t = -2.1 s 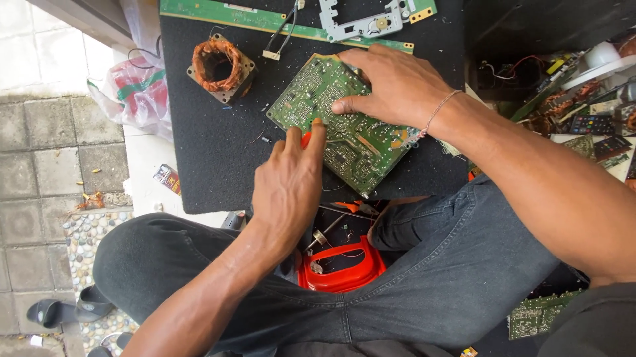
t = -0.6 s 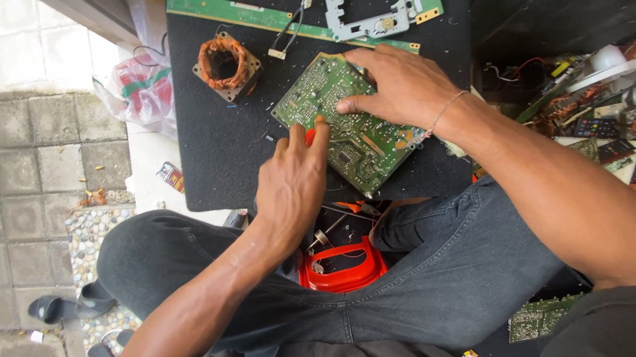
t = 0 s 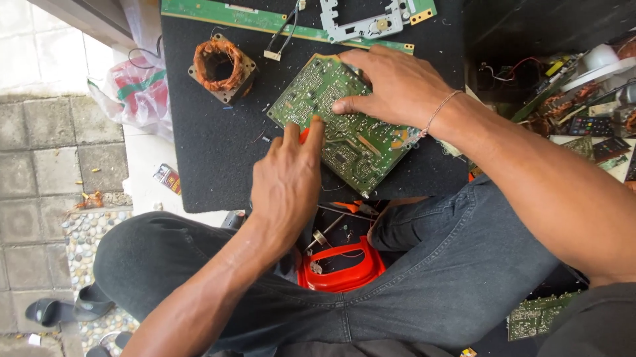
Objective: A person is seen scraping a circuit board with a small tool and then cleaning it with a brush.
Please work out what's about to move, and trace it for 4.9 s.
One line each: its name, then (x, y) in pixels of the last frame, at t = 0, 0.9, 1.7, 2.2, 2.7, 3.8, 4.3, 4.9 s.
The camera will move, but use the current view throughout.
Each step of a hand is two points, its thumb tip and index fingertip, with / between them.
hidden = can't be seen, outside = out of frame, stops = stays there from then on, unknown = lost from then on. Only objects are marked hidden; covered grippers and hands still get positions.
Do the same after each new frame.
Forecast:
left hand: (303, 152)/(312, 121) (301, 149)/(310, 118) (305, 149)/(311, 120) (298, 148)/(308, 120) (313, 140)/(311, 120) (305, 148)/(312, 120) (302, 146)/(311, 116) (299, 148)/(312, 122)

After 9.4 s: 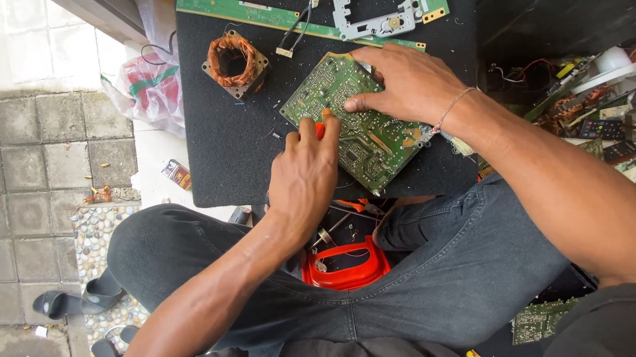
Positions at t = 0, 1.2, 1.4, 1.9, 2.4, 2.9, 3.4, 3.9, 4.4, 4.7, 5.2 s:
left hand: (316, 147)/(324, 116) (319, 146)/(329, 116) (318, 143)/(327, 114) (318, 145)/(327, 113) (324, 145)/(329, 117) (317, 144)/(326, 113) (324, 146)/(331, 118) (319, 144)/(326, 115) (335, 138)/(329, 121) (332, 135)/(324, 123) (337, 138)/(331, 118)

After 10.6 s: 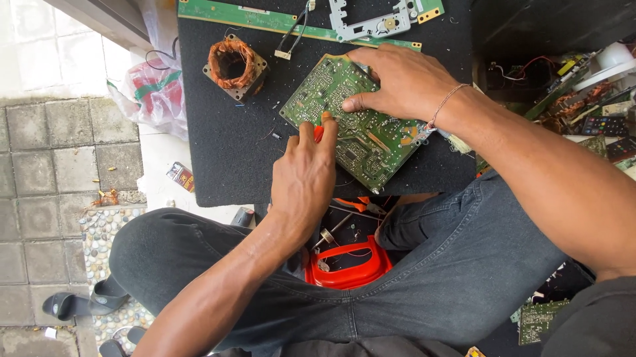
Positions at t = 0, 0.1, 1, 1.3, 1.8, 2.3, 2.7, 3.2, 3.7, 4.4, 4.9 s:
red utility knife: (318, 136) (315, 136) (315, 134) (316, 133) (304, 125) (291, 115) (295, 119) (299, 128) (289, 140) (282, 155) (285, 149)
left hand: (314, 150)/(324, 118) (315, 149)/(323, 118) (316, 145)/(324, 115) (319, 146)/(325, 115) (323, 125)/(317, 109) (304, 113)/(292, 94) (306, 122)/(294, 113) (309, 132)/(293, 125) (300, 143)/(283, 136) (292, 157)/(271, 154) (301, 146)/(281, 150)
right hand: (344, 109)/(348, 54) (345, 110)/(348, 56) (345, 109)/(349, 55) (346, 108)/(349, 57) (343, 110)/(348, 55) (345, 106)/(349, 55) (340, 113)/(349, 53) (342, 117)/(351, 53) (348, 92)/(356, 57) (352, 96)/(347, 52) (359, 87)/(352, 53)

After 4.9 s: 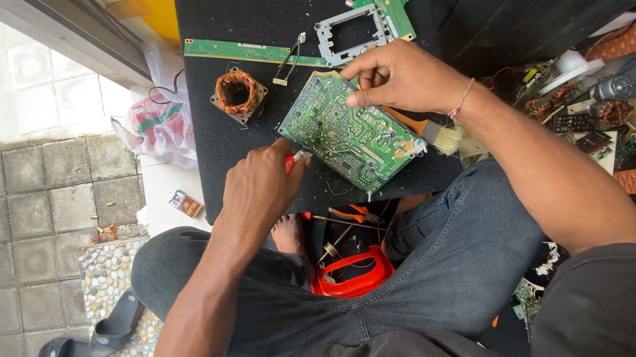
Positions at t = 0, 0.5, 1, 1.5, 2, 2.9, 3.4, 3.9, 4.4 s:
square green circuit board: (351, 132) (357, 133) (360, 141) stops
red utility knife: (289, 165) (291, 152) (307, 154) (326, 143) (280, 166) (277, 159) stops
left hand: (304, 160)/(286, 166) (309, 141)/(288, 150) (321, 148)/(305, 157) (338, 135)/(330, 139) (339, 120)/(337, 116) (343, 114)/(334, 116) (348, 118)/(341, 122) stops
right hand: (351, 105)/(341, 76) (347, 95)/(342, 87) (344, 106)/(333, 95) (351, 106)/(344, 96) stops

